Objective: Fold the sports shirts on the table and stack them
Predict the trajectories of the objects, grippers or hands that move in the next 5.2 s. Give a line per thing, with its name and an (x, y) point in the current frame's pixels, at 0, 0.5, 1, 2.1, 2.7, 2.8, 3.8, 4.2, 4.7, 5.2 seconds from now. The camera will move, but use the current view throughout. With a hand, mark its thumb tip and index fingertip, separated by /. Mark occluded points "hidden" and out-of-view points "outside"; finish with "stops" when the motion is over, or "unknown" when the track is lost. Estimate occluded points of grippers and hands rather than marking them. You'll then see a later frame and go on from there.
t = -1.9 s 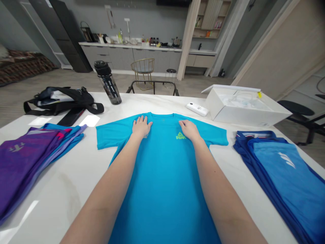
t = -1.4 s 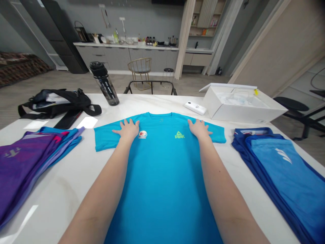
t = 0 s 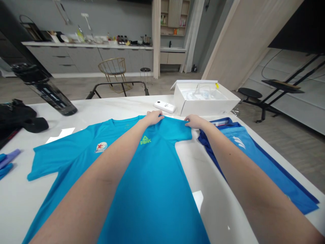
turquoise sports T-shirt: (138, 173) (135, 176) (134, 187) (131, 187) (128, 180) stops
left hand: (163, 118)/(161, 118) (170, 122)/(171, 121) (178, 141)/(181, 138) (182, 152)/(184, 141) (162, 139)/(161, 130) (146, 135)/(142, 127) (97, 137)/(94, 131) (111, 127)/(109, 123) (120, 143)/(121, 132) (121, 190)/(122, 170)
right hand: (186, 126)/(184, 123) (184, 122)/(187, 121) (180, 137)/(187, 138) (180, 128)/(181, 131) (173, 132)/(178, 124) (171, 131)/(179, 124) (128, 129)/(136, 122) (139, 120)/(146, 117) (130, 134)/(137, 124) (125, 185)/(129, 165)

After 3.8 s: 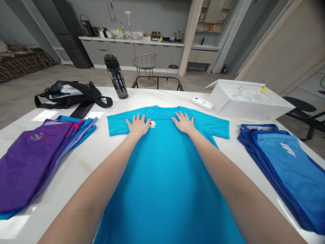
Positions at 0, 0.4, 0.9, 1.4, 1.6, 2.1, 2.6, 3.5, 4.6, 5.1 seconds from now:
left hand: (150, 119)/(144, 114) (159, 113)/(154, 110) (168, 127)/(167, 119) (174, 161)/(172, 147) (178, 182)/(175, 163) (175, 218)/(170, 188) outside/(147, 214) outside/(133, 236) (196, 120)/(198, 117) (198, 114)/(198, 113)
right hand: (173, 117)/(177, 112) (181, 112)/(185, 110) (177, 121)/(181, 114) (176, 158)/(177, 145) (179, 176)/(180, 158) (188, 214)/(190, 186) outside/(208, 218) outside (223, 122)/(220, 120) (226, 122)/(227, 122)

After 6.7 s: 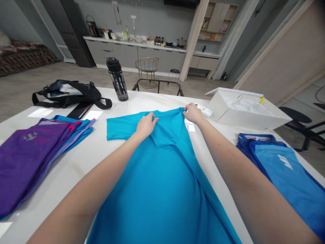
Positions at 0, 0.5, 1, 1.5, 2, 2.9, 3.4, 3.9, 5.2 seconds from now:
turquoise sports T-shirt: (157, 169) (159, 178) (158, 187) (162, 205) (163, 231) (154, 233) (152, 222) (155, 219) (154, 169)
left hand: (157, 119)/(154, 118) (168, 143)/(171, 140) (190, 187)/(194, 182) (225, 243)/(228, 234) outside outside outside outside (155, 121)/(151, 122)
right hand: (184, 112)/(184, 111) (183, 136)/(182, 134) (206, 208)/(204, 198) outside outside outside outside outside (175, 119)/(175, 118)

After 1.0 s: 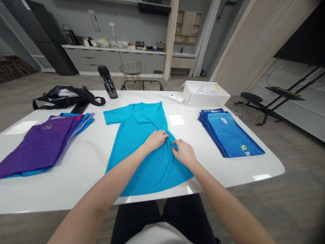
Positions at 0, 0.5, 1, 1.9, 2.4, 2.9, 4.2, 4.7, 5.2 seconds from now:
left hand: (165, 140)/(168, 138) (182, 158)/(185, 155) (170, 165)/(178, 164) (152, 189)/(156, 186) (150, 193)/(155, 191) (151, 182)/(152, 181) (141, 109)/(139, 111) (141, 103)/(139, 104) (161, 120)/(160, 116)
right hand: (174, 147)/(174, 144) (195, 168)/(194, 167) (187, 176)/(186, 175) (182, 187)/(174, 182) (181, 193)/(176, 189) (174, 179)/(172, 179) (156, 106)/(157, 106) (158, 105)/(158, 105) (158, 104)/(158, 104)

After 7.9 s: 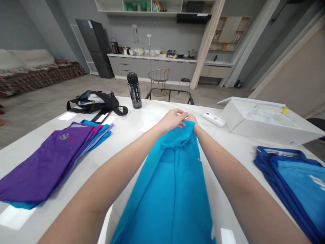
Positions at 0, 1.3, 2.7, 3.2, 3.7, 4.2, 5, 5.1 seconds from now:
turquoise sports T-shirt: (170, 173) (178, 174) (176, 217) (176, 233) (178, 227) (186, 218) (189, 219) (187, 223)
left hand: (187, 113)/(185, 116) (171, 124)/(171, 119) (143, 226)/(142, 224) outside outside outside outside outside
right hand: (182, 118)/(181, 118) (193, 128)/(195, 124) (152, 219)/(147, 210) outside outside outside outside outside

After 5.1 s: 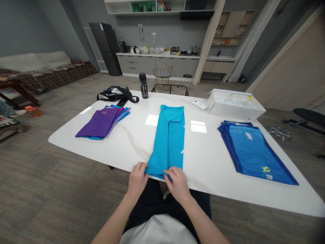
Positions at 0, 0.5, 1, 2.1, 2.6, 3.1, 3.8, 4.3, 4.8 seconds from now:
left hand: (144, 172)/(149, 167) (142, 177)/(147, 176) (143, 174)/(147, 172) (143, 167)/(144, 169) (152, 161)/(153, 160) (147, 165)/(147, 164) (140, 169)/(150, 171) (146, 171)/(150, 172) (154, 152)/(156, 151)
right hand: (167, 174)/(164, 172) (163, 180)/(161, 179) (163, 173)/(161, 172) (164, 175)/(161, 175) (162, 176)/(159, 176) (164, 177)/(161, 177) (183, 179)/(178, 178) (180, 181)/(177, 181) (184, 162)/(183, 161)

